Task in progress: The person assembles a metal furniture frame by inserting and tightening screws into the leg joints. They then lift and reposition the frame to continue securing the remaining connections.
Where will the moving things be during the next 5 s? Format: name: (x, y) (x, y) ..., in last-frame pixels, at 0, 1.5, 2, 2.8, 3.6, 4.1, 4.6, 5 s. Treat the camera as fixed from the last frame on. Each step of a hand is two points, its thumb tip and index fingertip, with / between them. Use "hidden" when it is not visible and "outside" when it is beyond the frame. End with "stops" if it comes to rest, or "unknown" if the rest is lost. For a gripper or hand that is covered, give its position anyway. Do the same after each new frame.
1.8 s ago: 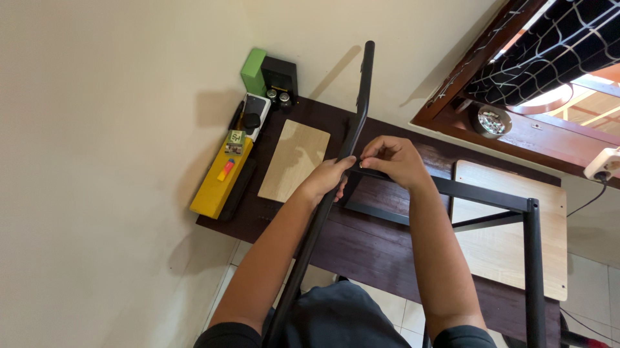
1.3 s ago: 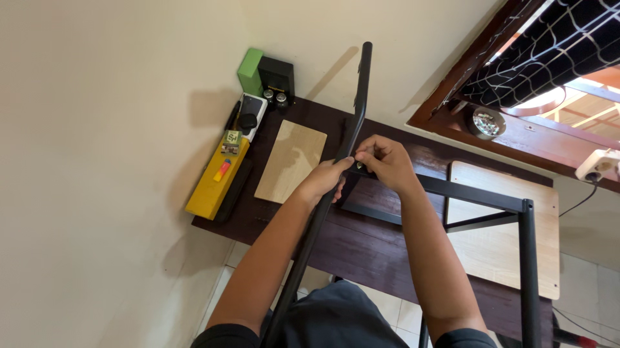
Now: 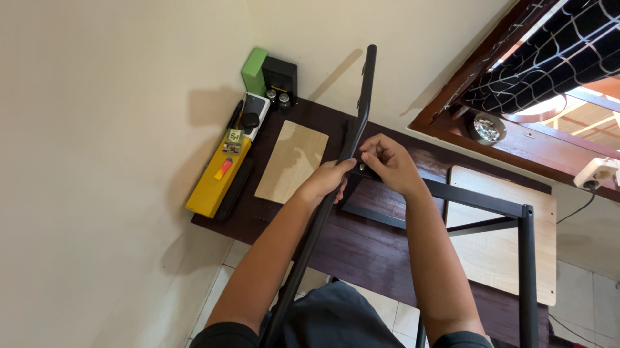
small silver hex key: (364, 160) (366, 161) (363, 164) (364, 162) (363, 162) (349, 158) (358, 160) (388, 198)

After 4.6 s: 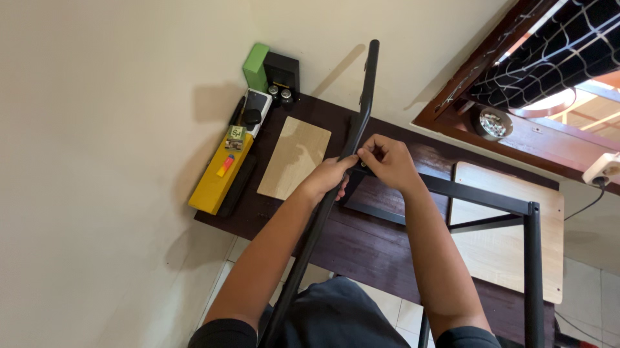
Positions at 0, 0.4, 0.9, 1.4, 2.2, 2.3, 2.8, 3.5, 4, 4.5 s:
small silver hex key: (362, 159) (392, 197) hidden hidden (357, 205) (355, 219) (376, 160) (371, 157) stops
left hand: (356, 155)/(355, 172) (356, 156)/(353, 172) (355, 157)/(351, 174) (348, 153)/(342, 171) (352, 156)/(348, 171) (354, 157)/(350, 172) (357, 161)/(355, 176) stops
right hand: (360, 152)/(366, 156) (369, 151)/(372, 156) (372, 207)/(370, 206) (385, 190)/(395, 193) (364, 213)/(354, 203) (359, 226)/(351, 221) (375, 171)/(374, 167) (371, 166)/(371, 162) (368, 167)/(368, 161) (369, 162)/(366, 155)

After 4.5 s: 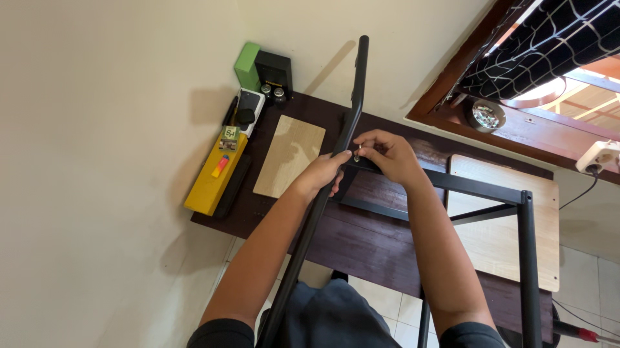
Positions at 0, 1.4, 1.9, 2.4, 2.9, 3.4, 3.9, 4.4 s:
right hand: (361, 151)/(357, 143) (349, 147)/(353, 146) (353, 152)/(357, 148) (357, 158)/(362, 152) (358, 152)/(361, 144) (356, 157)/(361, 150) (349, 156)/(359, 150) (361, 153)/(363, 147)

